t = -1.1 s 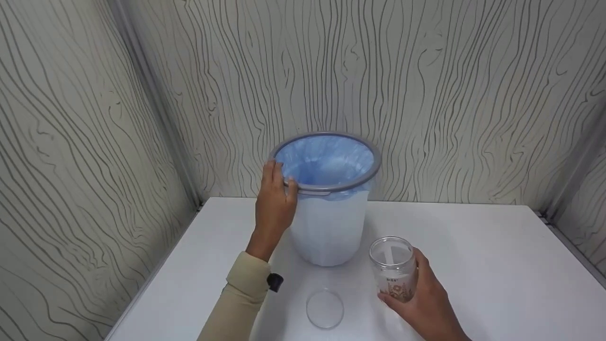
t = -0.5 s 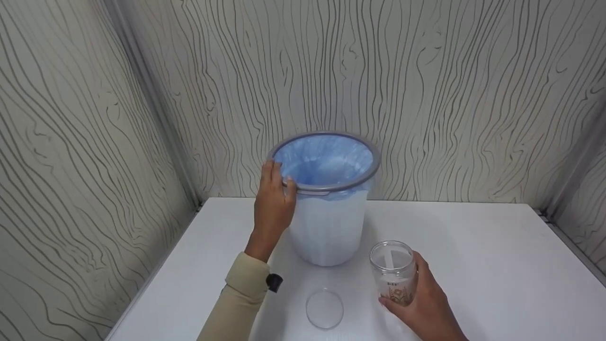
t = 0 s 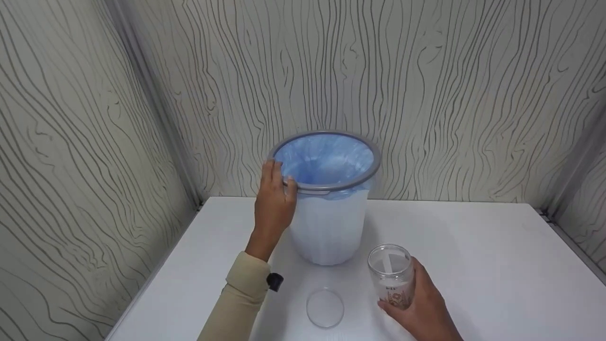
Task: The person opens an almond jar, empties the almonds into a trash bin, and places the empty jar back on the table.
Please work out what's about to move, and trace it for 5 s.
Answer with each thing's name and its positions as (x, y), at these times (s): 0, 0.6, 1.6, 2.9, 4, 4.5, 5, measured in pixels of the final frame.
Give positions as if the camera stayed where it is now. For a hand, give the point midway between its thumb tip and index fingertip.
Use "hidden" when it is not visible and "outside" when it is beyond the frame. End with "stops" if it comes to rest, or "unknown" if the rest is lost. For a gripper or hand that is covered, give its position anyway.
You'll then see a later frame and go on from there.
clear almond jar: (392, 277) (389, 282) (384, 289) (382, 294) (383, 296) stops
right hand: (398, 286) (396, 291) (391, 298) (390, 304) (390, 304) (388, 308) (389, 309)

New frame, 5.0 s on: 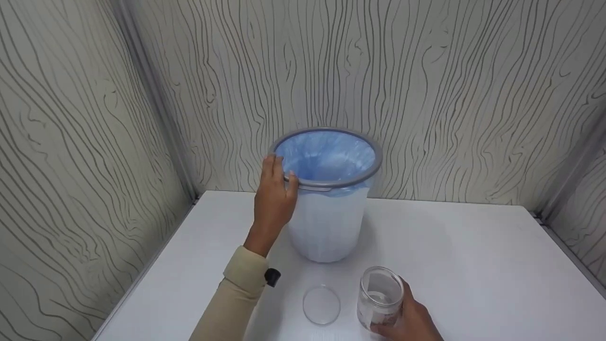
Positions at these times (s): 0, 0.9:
right hand: (385, 308) (399, 307)

